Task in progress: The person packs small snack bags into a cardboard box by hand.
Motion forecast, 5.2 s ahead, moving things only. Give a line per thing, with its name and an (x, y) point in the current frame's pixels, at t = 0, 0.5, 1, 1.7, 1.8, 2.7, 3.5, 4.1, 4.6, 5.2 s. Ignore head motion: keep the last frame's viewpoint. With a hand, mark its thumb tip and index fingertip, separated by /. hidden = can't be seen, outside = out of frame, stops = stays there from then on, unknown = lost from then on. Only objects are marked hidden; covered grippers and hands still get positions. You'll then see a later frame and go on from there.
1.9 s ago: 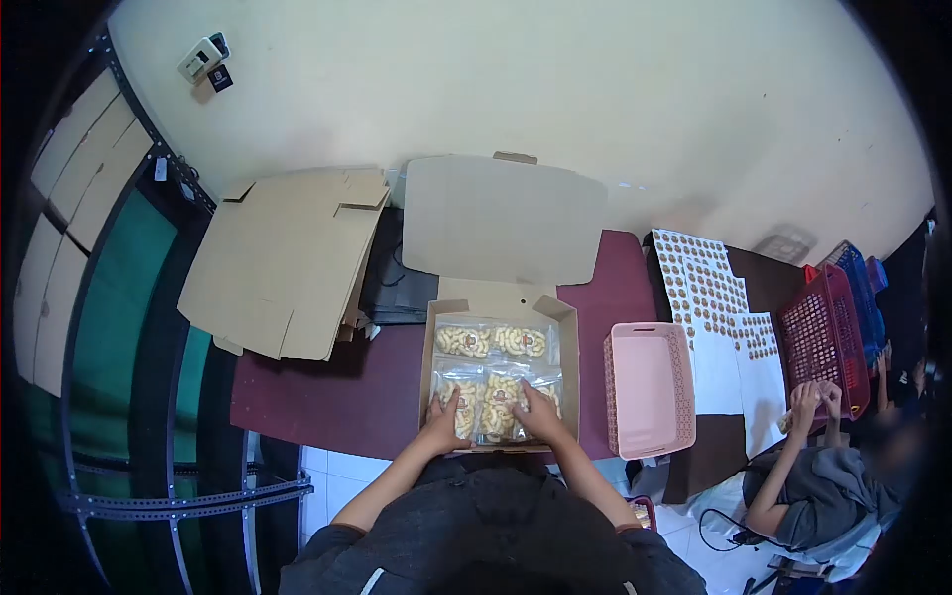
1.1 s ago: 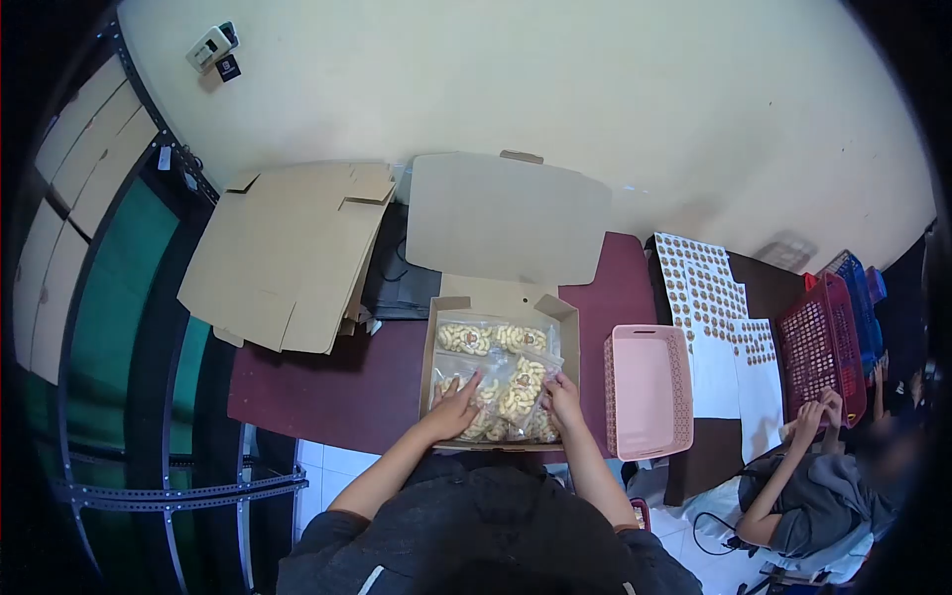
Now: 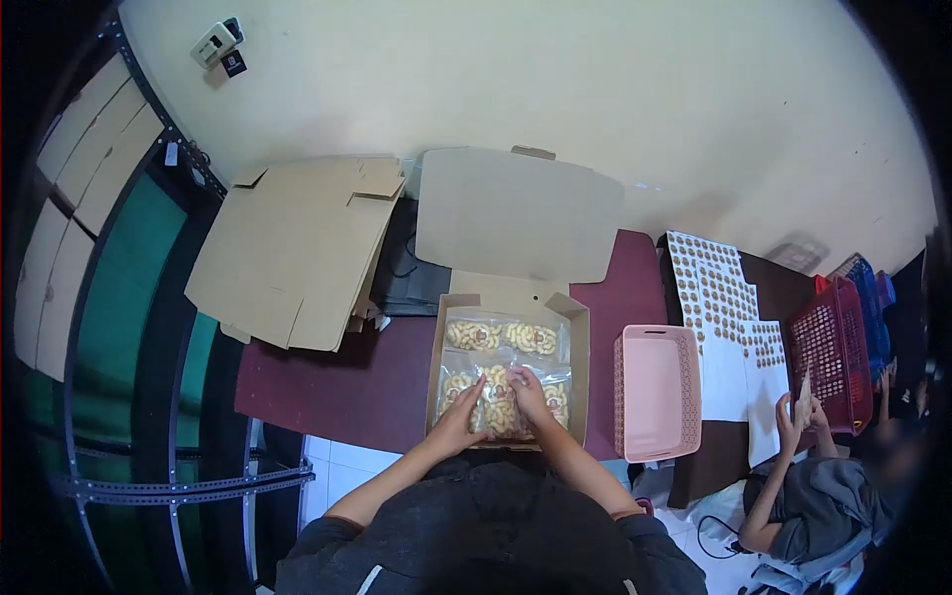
clear snack bag: (500, 400) (529, 391) (508, 402) (505, 400) (505, 400) (505, 400) (505, 400) hidden hidden hidden
clear snack bag: (805, 393) (805, 393) (805, 393) (805, 393) (805, 393) (728, 415) (802, 376) (685, 370) (594, 390) (601, 432)
left hand: (492, 437)/(484, 378) (460, 422)/(457, 387) (479, 431)/(477, 388) (505, 438)/(510, 401) (505, 438)/(510, 401) (657, 446)/(660, 428) (601, 390)/(592, 367) (515, 369)/(504, 346) (507, 365)/(502, 345) (530, 390)/(514, 346)
right hand: (507, 378)/(505, 373) (547, 374)/(545, 370) (529, 387)/(534, 380) (530, 406)/(536, 387) (530, 406)/(536, 385) (671, 427)/(679, 420) (608, 390)/(611, 373) (526, 373)/(519, 363) (519, 368)/(512, 356) (530, 367)/(524, 359)

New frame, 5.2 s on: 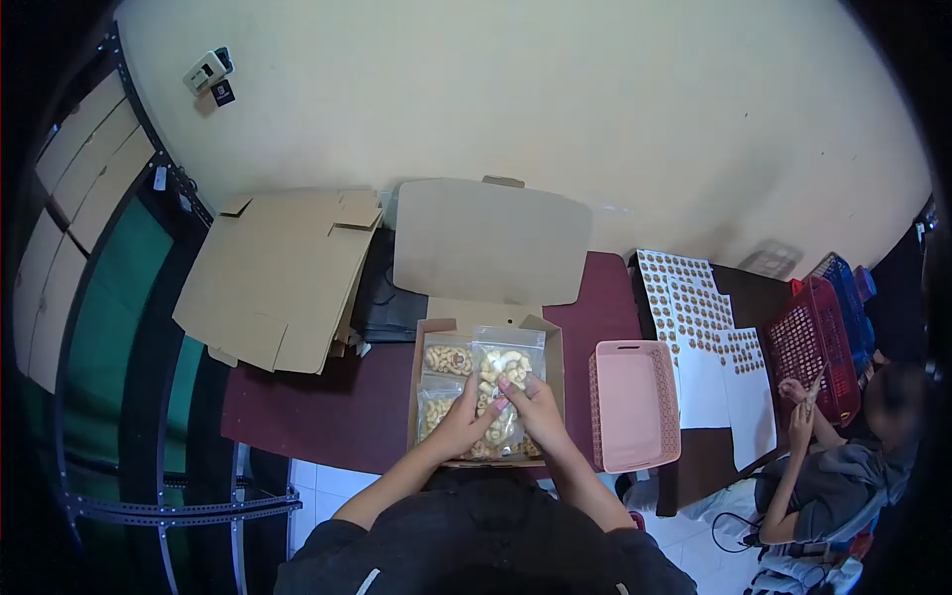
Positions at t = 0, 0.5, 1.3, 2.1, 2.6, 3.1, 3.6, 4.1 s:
clear snack bag: (504, 381) (506, 382) (501, 426) (504, 418) (508, 410) (508, 425) (522, 410) (486, 380)
left hand: (503, 405)/(486, 364) (507, 408)/(489, 361) (502, 399)/(497, 391) (499, 398)/(499, 369) (506, 407)/(501, 393) (483, 411)/(494, 405) (494, 412)/(481, 359) (495, 400)/(500, 384)
right hand: (502, 383)/(497, 377) (506, 385)/(501, 384) (512, 395)/(505, 393) (526, 385)/(523, 360) (511, 381)/(515, 371) (523, 394)/(512, 399) (539, 383)/(524, 382) (510, 399)/(528, 366)

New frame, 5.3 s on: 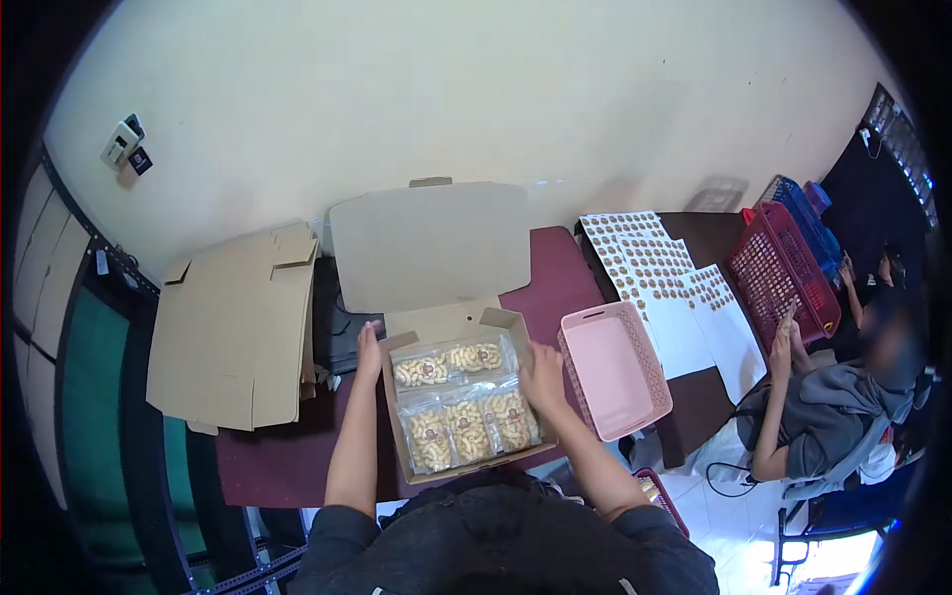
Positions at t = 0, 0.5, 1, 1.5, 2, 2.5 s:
left hand: (365, 323)/(378, 324) (385, 339)/(396, 339) (386, 334)/(393, 337) (390, 338)/(392, 333) (385, 331)/(389, 328) (395, 332)/(397, 319)
right hand: (522, 366)/(532, 346) (519, 317)/(510, 321) (513, 312)/(495, 318) (514, 316)/(506, 317) (513, 319)/(507, 319) (524, 313)/(510, 315)

